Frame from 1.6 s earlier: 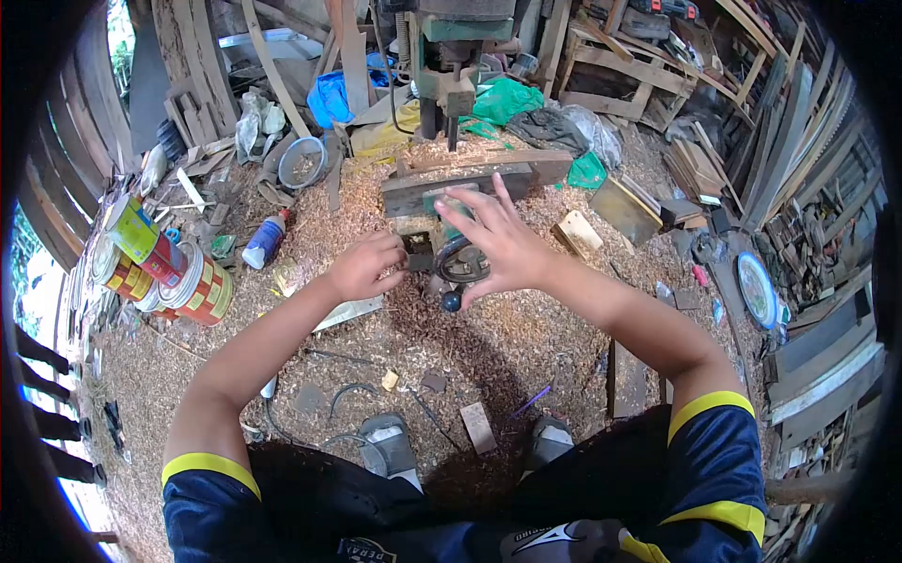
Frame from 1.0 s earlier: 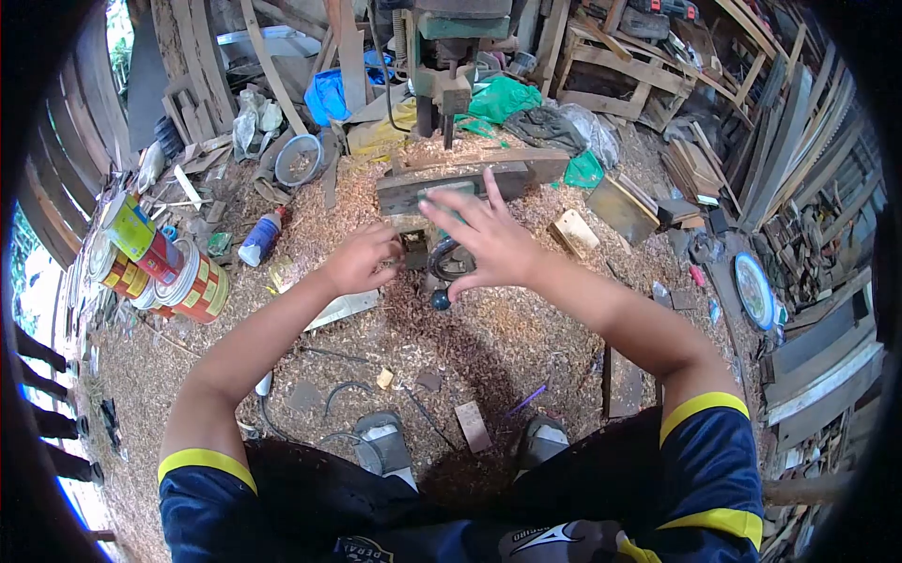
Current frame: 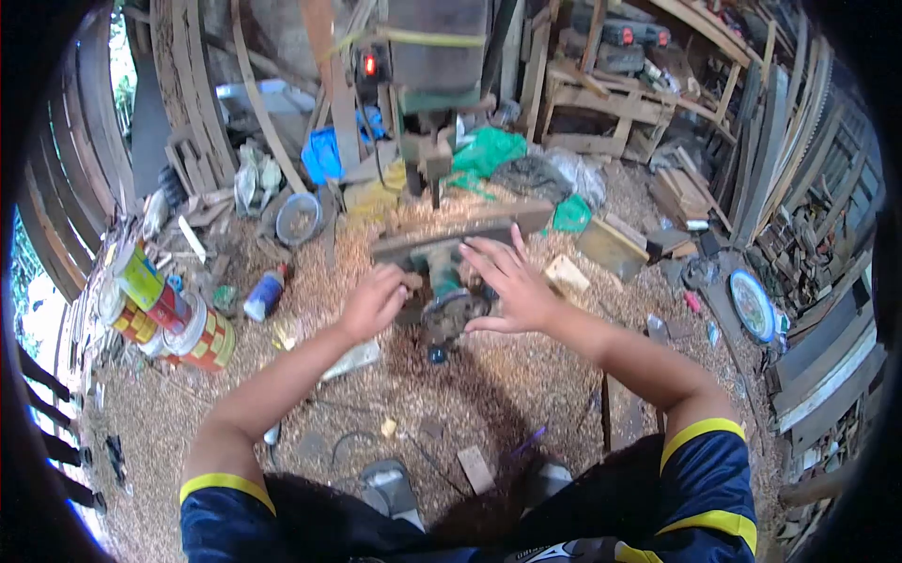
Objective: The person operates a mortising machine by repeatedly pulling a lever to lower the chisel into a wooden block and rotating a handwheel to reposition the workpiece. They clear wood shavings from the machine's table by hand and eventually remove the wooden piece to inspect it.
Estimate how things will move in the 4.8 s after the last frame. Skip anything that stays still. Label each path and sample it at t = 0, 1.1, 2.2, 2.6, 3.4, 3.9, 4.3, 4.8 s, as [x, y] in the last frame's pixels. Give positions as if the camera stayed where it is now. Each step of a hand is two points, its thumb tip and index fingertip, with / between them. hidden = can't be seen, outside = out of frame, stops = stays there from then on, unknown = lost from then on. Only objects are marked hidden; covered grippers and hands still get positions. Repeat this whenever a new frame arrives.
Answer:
green lever with black grip: hidden hidden [515, 190] [525, 227] [502, 236] [498, 227] [517, 213] [531, 60]

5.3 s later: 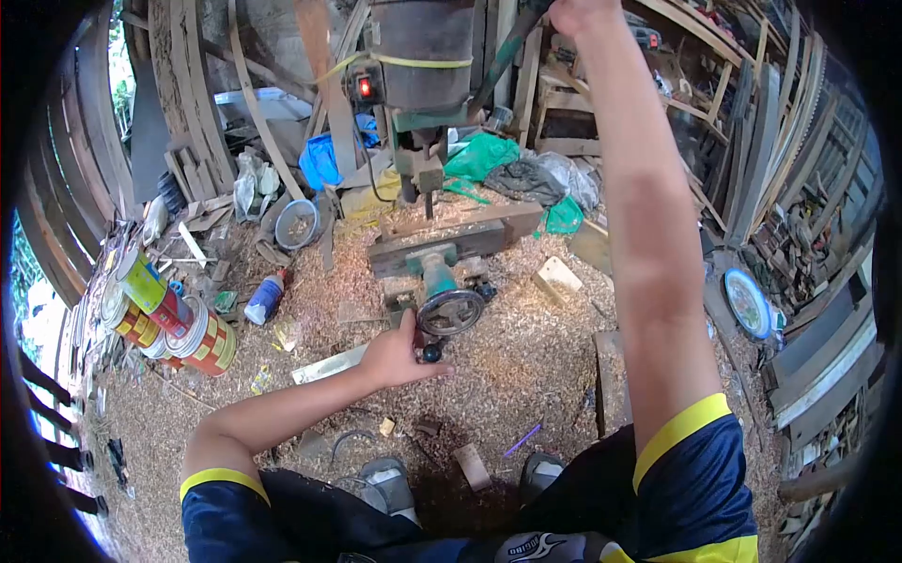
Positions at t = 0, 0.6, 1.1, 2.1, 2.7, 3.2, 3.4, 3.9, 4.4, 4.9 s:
green lever with black grip: [513, 42] [506, 58] [503, 62] [528, 18] [520, 173] [513, 189] [512, 194] [503, 234] [488, 229] [509, 223]
round metal handwheel: [451, 312] [451, 312] [451, 312] [446, 314] [453, 301] [450, 304] [448, 303] [438, 293] [444, 297] [449, 311]
crank handle with black ball knob: [430, 353] [418, 347] [418, 349] [410, 364] stops
left hand: [451, 370]/[411, 328] [435, 360]/[413, 304] [430, 361]/[411, 304] [433, 301]/[428, 282] [455, 274]/[455, 280] [447, 277]/[451, 283] [442, 279]/[460, 290] [426, 279]/[453, 284] [443, 303]/[456, 291] [440, 325]/[433, 292]
right hand: outside outside outside outside [644, 266]/[586, 274] [516, 230]/[523, 202] [514, 224]/[528, 248] [515, 271]/[512, 270] [487, 274]/[496, 265] [522, 286]/[531, 233]

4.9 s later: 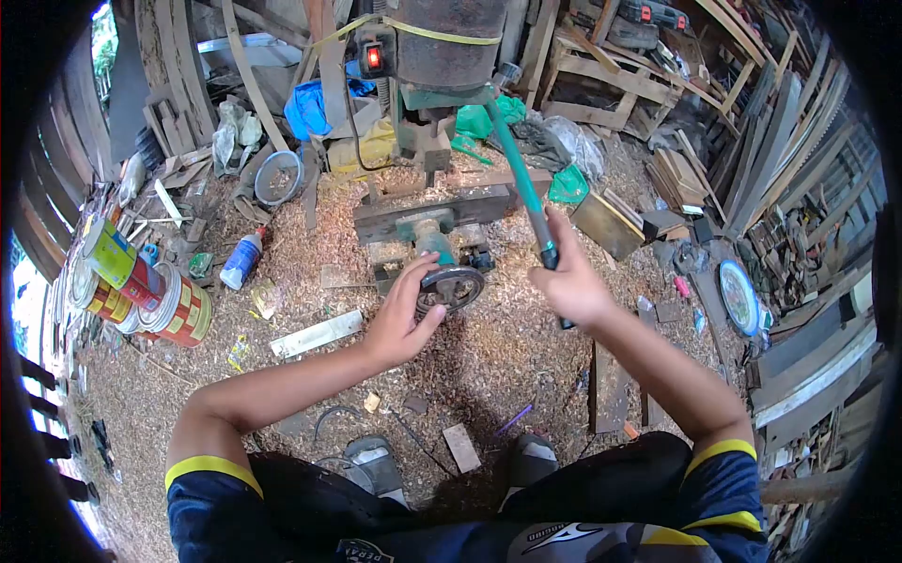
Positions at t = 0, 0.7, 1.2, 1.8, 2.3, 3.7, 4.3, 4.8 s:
green lever with black grip: [527, 194] [583, 13] [574, 21] [574, 21] [567, 17] [540, 184] [515, 210] [501, 200]
round metal handwheel: [451, 289] [455, 290] [448, 284] [446, 286] [451, 290] [440, 279] [434, 276] [437, 285]
left hand: [441, 307]/[434, 267] [472, 330]/[473, 281] [469, 352]/[490, 317] [475, 355]/[494, 313] [456, 267]/[461, 240] [441, 272]/[457, 266] [434, 276]/[453, 264] [436, 282]/[453, 269]
right hand: [536, 267]/[550, 208] outside outside outside unknown

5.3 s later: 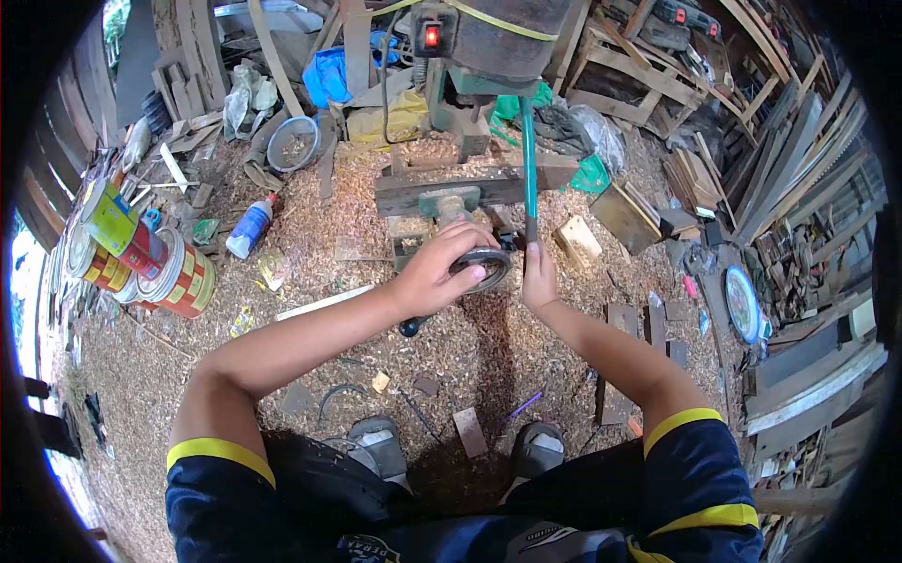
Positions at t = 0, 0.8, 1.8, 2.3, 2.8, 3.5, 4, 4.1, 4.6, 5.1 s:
green lever with black grip: [530, 183] [544, 178] outside outside outside [638, 94] [605, 192] [604, 197] [577, 207] [531, 224]
round metal handwheel: [479, 269] [479, 270] [469, 271] [464, 271] [476, 258] [463, 263] [463, 255] [465, 255] [465, 253] [461, 240]
left hand: [487, 273]/[494, 251] [473, 270]/[479, 248] [477, 354]/[506, 323] [463, 378]/[497, 359] [519, 282]/[523, 252] [504, 240]/[492, 237] [496, 217]/[489, 224] [496, 217]/[490, 224] [500, 222]/[499, 228] [499, 210]/[490, 221]
right hand: [527, 243]/[527, 234] [533, 259]/[559, 224] unknown

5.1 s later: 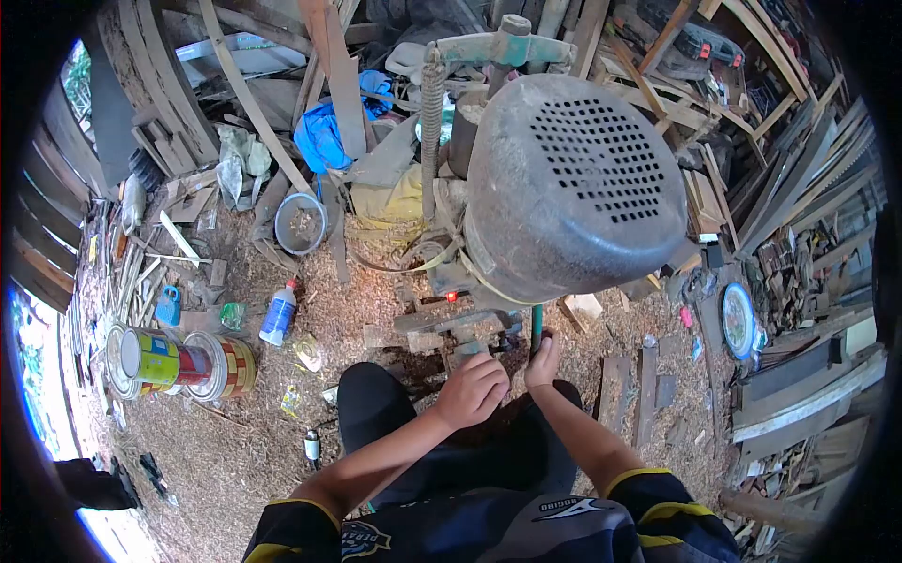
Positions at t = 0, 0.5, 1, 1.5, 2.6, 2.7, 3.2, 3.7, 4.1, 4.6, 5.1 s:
green lever with black grip: [537, 321] [529, 294] [550, 301] [696, 405] [694, 396] [684, 381] [630, 366] [597, 339] [576, 331] [542, 318] [527, 289]
round metal handwheel: [479, 386] [480, 389] [487, 395] [488, 408] [482, 408] [486, 416] [486, 403] [481, 397] [481, 392] [475, 392] [484, 392]
left hand: [508, 386]/[502, 385] [508, 385]/[500, 387] [507, 387]/[500, 386] [470, 397]/[468, 385] [437, 408]/[428, 378] [457, 397]/[455, 377] [500, 371]/[490, 374] [493, 385]/[480, 395] stops
right hand: [546, 337]/[543, 329] [538, 332]/[535, 328] [559, 368]/[566, 353] [693, 427]/[715, 386] [735, 408]/[729, 333] [714, 406]/[708, 354] [642, 419]/[652, 406] [599, 397]/[605, 403] [605, 366]/[590, 378] [552, 344]/[549, 340] [535, 330]/[537, 327]

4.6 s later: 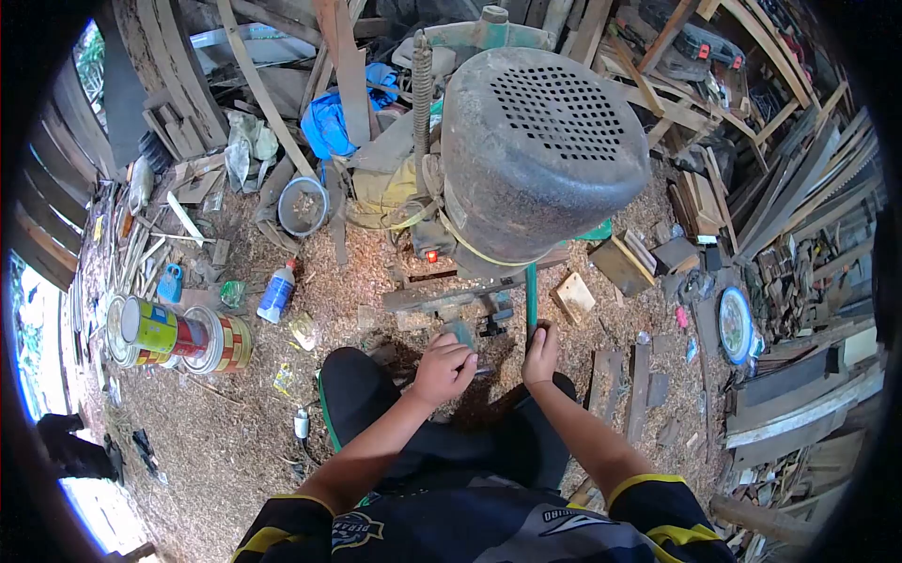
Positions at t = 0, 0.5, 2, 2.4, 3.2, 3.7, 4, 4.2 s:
green lever with black grip: [531, 303] [519, 275] [648, 334] [649, 328] [587, 322] [559, 304] [535, 288] [526, 284]
left hand: [476, 358]/[467, 364] [476, 357]/[468, 366] [433, 376]/[414, 355] [418, 366]/[403, 350] [491, 372]/[485, 367] stops
right hand: [541, 329]/[538, 325] [526, 315]/[527, 314] [722, 312]/[722, 279] [715, 307]/[715, 279] [590, 385]/[606, 378] [567, 372]/[575, 372] [548, 350]/[554, 332] [532, 341]/[534, 331]

